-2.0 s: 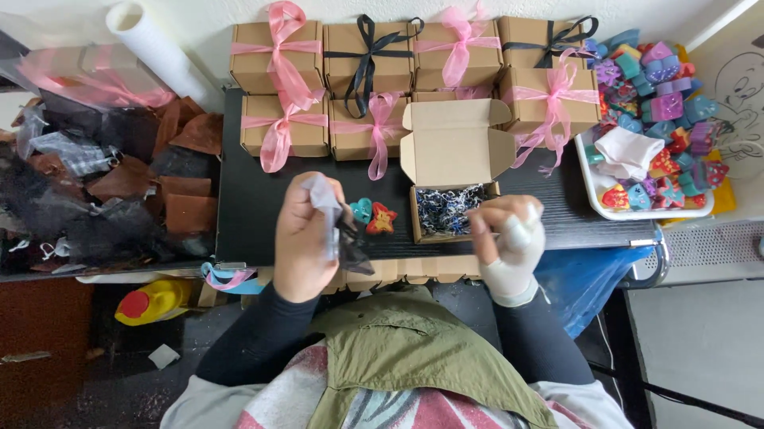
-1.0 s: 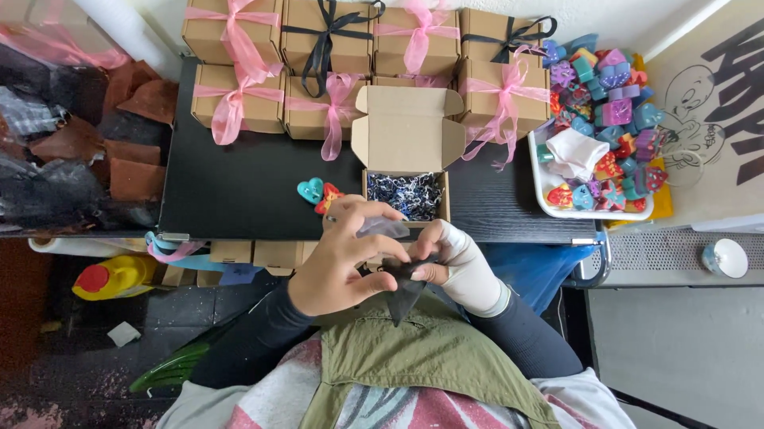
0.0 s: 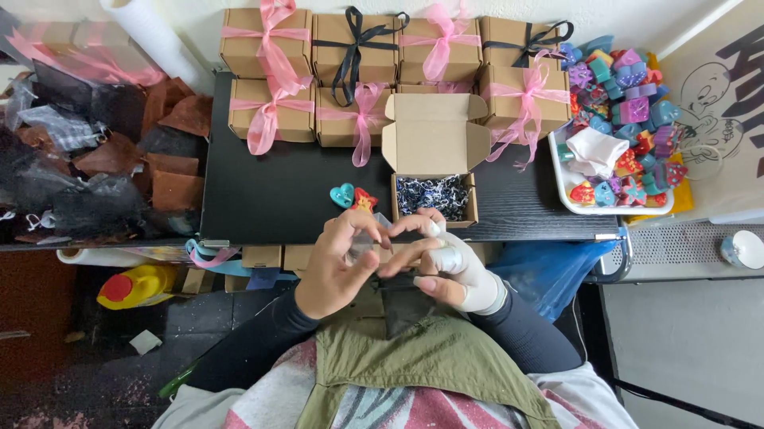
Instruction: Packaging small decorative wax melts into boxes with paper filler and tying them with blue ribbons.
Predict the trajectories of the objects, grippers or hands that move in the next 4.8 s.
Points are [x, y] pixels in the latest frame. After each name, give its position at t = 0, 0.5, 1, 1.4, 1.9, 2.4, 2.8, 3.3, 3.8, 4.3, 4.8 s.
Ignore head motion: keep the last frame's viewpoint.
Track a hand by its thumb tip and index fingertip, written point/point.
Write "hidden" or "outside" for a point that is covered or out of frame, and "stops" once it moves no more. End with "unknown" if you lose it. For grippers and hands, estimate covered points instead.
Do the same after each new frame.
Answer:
black organza pouch: [401, 298] [371, 277] [308, 242] [334, 243] [383, 252] [387, 244] [384, 245] [396, 251] [394, 255] [396, 247] [419, 254]
pale grey organza pouch: [372, 232] [315, 217] [263, 202] [286, 196] [338, 195] [335, 195] [336, 194] [368, 204] [373, 212] [385, 247] [399, 287]
red and yellow star wax melt: [363, 200] [363, 200] [359, 216] [401, 213] [431, 249] [433, 246] [412, 250] [414, 244] [409, 241] [406, 233] [429, 238]
left hand: [384, 266]/[377, 246] [380, 312]/[396, 273] [319, 256]/[313, 228] [346, 250]/[336, 227] [380, 261]/[383, 236] [390, 252]/[387, 228] [392, 255]/[390, 224] [413, 268]/[401, 231] [419, 266]/[406, 223] [423, 265]/[409, 217] [418, 277]/[431, 216]
right hand: [421, 286]/[442, 283] [394, 280]/[378, 257] [372, 229]/[360, 186] [403, 244]/[403, 191] [427, 282]/[421, 230] [410, 275]/[450, 241] [403, 271]/[417, 243] [404, 278]/[401, 219] [401, 270]/[417, 264] [423, 264]/[413, 250] [432, 256]/[446, 245]

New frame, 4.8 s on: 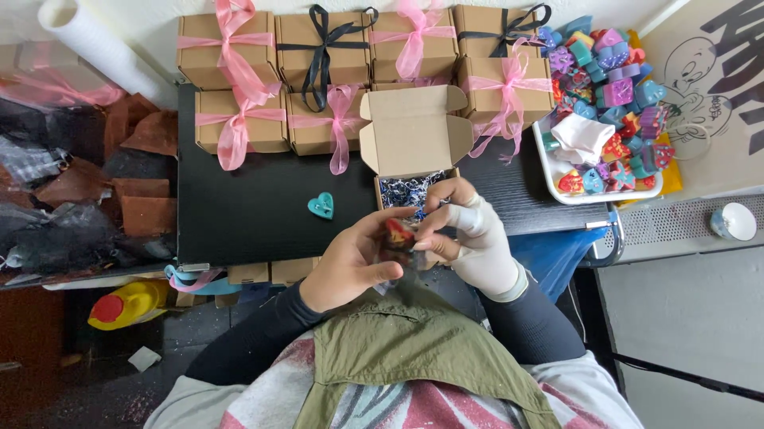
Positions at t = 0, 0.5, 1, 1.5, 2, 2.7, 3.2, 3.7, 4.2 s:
black organza pouch: [400, 248] [422, 284] [414, 280] [422, 276] [428, 264] [418, 244] [420, 238] [398, 245] [392, 259]
pale grey organza pouch: [382, 284] [387, 286] [378, 288] hidden hidden [391, 208] [390, 247] [388, 284] [372, 286]
red and yellow star wax melt: [398, 234] [410, 257] [407, 268] [415, 270] [421, 263] [417, 250] [421, 250] [390, 255] [384, 265]
left hand: [399, 272]/[410, 209] [394, 246]/[426, 237] [393, 247]/[416, 249] [408, 266]/[417, 254] [395, 251]/[412, 234] [406, 238]/[403, 232] [406, 249]/[410, 216] [374, 215]/[402, 206] [349, 216]/[378, 202]
right hand: [413, 250]/[425, 237] [426, 271]/[435, 254] [421, 250]/[426, 249] [420, 255]/[428, 241] [411, 242]/[423, 235] [437, 243]/[442, 211] [436, 231]/[434, 229] [424, 246]/[420, 240] [464, 272]/[441, 264]

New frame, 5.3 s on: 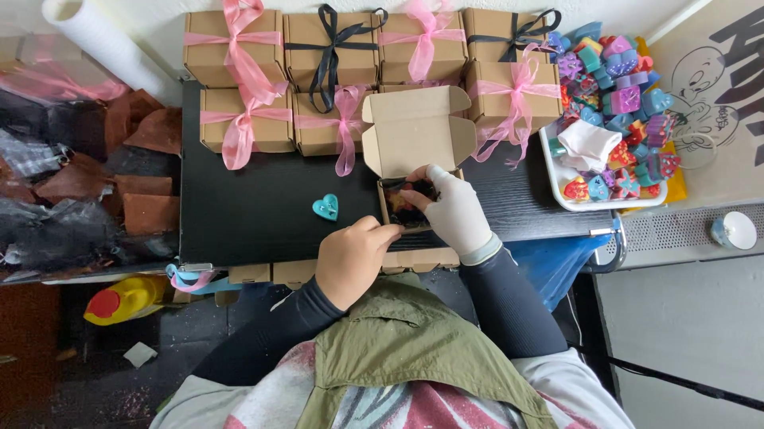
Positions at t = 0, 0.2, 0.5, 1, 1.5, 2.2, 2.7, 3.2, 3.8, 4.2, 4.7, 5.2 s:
pale grey organza pouch: hidden hidden hidden hidden hidden [392, 231] [395, 232] [380, 210] [383, 216] [390, 220] [385, 250] [388, 280]
teal heart wax melt: [326, 207] [326, 207] [326, 207] [326, 207] [326, 207] [400, 253] [425, 262] [419, 273] [409, 260] [414, 248] [415, 258] [436, 270]
left hand: [393, 238]/[398, 232] [387, 238]/[397, 233] [396, 239]/[397, 216] [343, 233]/[309, 187] [339, 223]/[322, 194] [401, 291]/[396, 226] [420, 296]/[415, 218] [329, 214]/[330, 175] [333, 214]/[337, 184] [385, 233]/[383, 201] [381, 244]/[390, 219] [391, 276]/[374, 249]
right hand: [404, 194]/[414, 180] [408, 193]/[417, 176] [409, 192]/[423, 181] [414, 242]/[431, 204] [421, 208]/[448, 184] [454, 248]/[426, 226] [430, 285]/[411, 241] [425, 284]/[401, 258] [423, 262]/[398, 242] [423, 262]/[404, 233] [417, 269]/[403, 239] [450, 288]/[418, 257]

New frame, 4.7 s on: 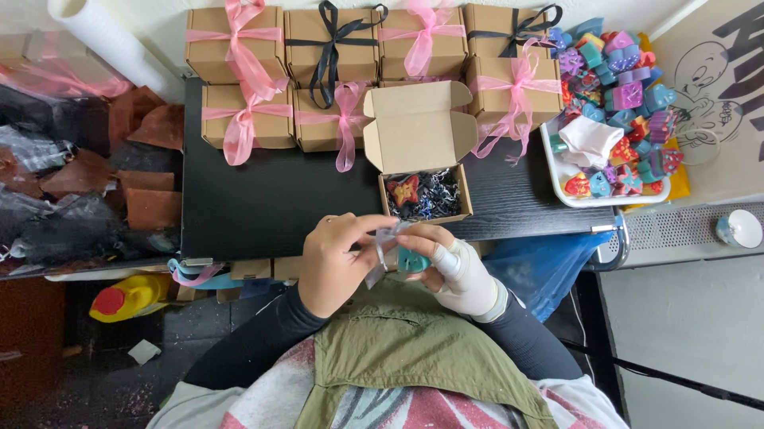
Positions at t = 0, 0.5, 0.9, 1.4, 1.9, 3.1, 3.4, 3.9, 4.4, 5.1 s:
pale grey organza pouch: [383, 250] [387, 280] [388, 277] [393, 257] [389, 253] [369, 264] [371, 272] [413, 253] [454, 191] [430, 207]
teal heart wax melt: [413, 259] [435, 270] [429, 283] [425, 266] [389, 245] [355, 263] [359, 269] [402, 257] [455, 200] [434, 218]
left hand: [379, 244]/[388, 219] [389, 276]/[373, 249] [401, 315]/[415, 243] [394, 272]/[397, 235] [409, 275]/[401, 240] [342, 206]/[345, 218] [336, 209]/[340, 219] [384, 221]/[382, 211] [408, 234]/[398, 226] [399, 239]/[389, 225]
right hand: [416, 269]/[402, 239] [449, 288]/[416, 257] [428, 303]/[410, 270] [425, 295]/[441, 251] [401, 280]/[400, 254] [417, 307]/[431, 296] [435, 331]/[446, 312] [420, 257]/[422, 247] [464, 181]/[467, 169] [427, 200]/[441, 171]

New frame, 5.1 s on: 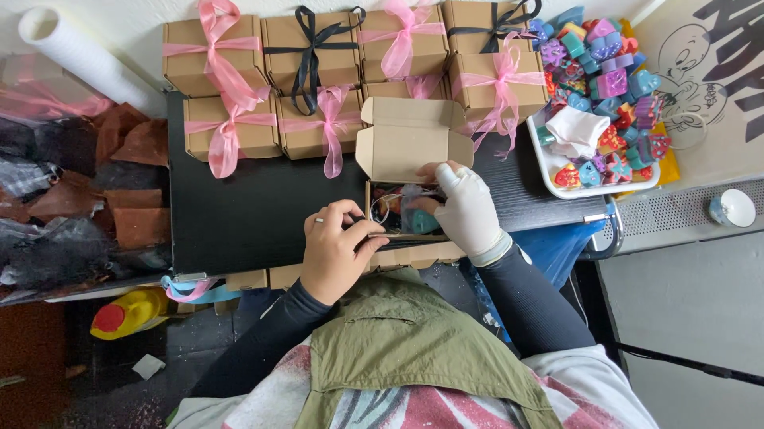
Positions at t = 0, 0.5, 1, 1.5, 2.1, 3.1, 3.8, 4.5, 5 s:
pale grey organza pouch: [417, 210] [427, 206] [434, 208] [434, 205] [424, 216] hidden hidden hidden hidden
cardboard box with paper filler: [411, 193] [414, 189] [414, 187] [413, 185] [411, 200] [404, 238] [406, 237] [402, 245] [394, 246]
left hand: [387, 244]/[377, 231] [420, 225]/[425, 202] [427, 225]/[432, 201] [422, 223]/[427, 205] [398, 252]/[348, 169] [385, 271]/[371, 217] [380, 265]/[345, 189] [377, 265]/[364, 209] [369, 259]/[351, 201]
right hand: [413, 203]/[425, 174] [431, 235]/[449, 204] [437, 248]/[444, 232] [432, 236]/[451, 222] [482, 195]/[463, 153] [452, 270]/[442, 212] [434, 263]/[467, 190] [435, 271]/[458, 207] [431, 261]/[445, 205]

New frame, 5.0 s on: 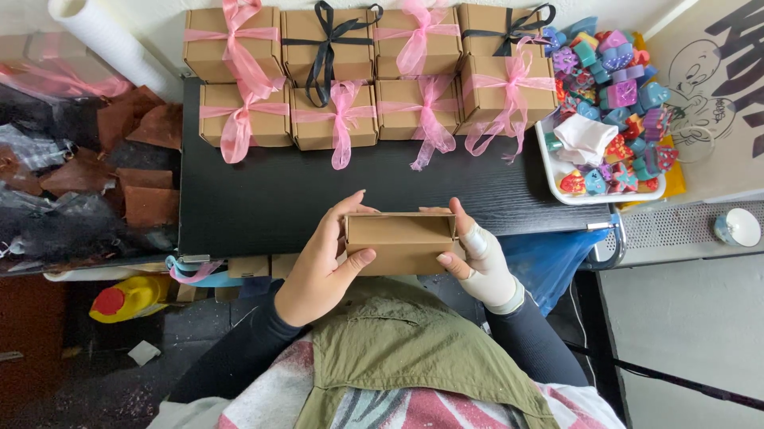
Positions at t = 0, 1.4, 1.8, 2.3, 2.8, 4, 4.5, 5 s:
cardboard box with paper filler: [400, 242] [408, 180] stops
light blue ribbon: [198, 274] [170, 274] [178, 276] [177, 272] [161, 266] [143, 246] [144, 245] [260, 235]
left hand: [374, 254]/[359, 194] [195, 277]/[156, 288] [175, 272]/[162, 277] [150, 245]/[144, 256] [145, 263]/[140, 263] [124, 225]/[123, 214] [262, 184]/[258, 166] [361, 209]/[367, 193]
right hand: [437, 260]/[454, 204] [404, 207]/[416, 194] [405, 209]/[414, 194] [405, 208]/[413, 195] [405, 209]/[413, 194] [406, 209]/[411, 194] [401, 221]/[409, 204] [453, 213]/[446, 175]

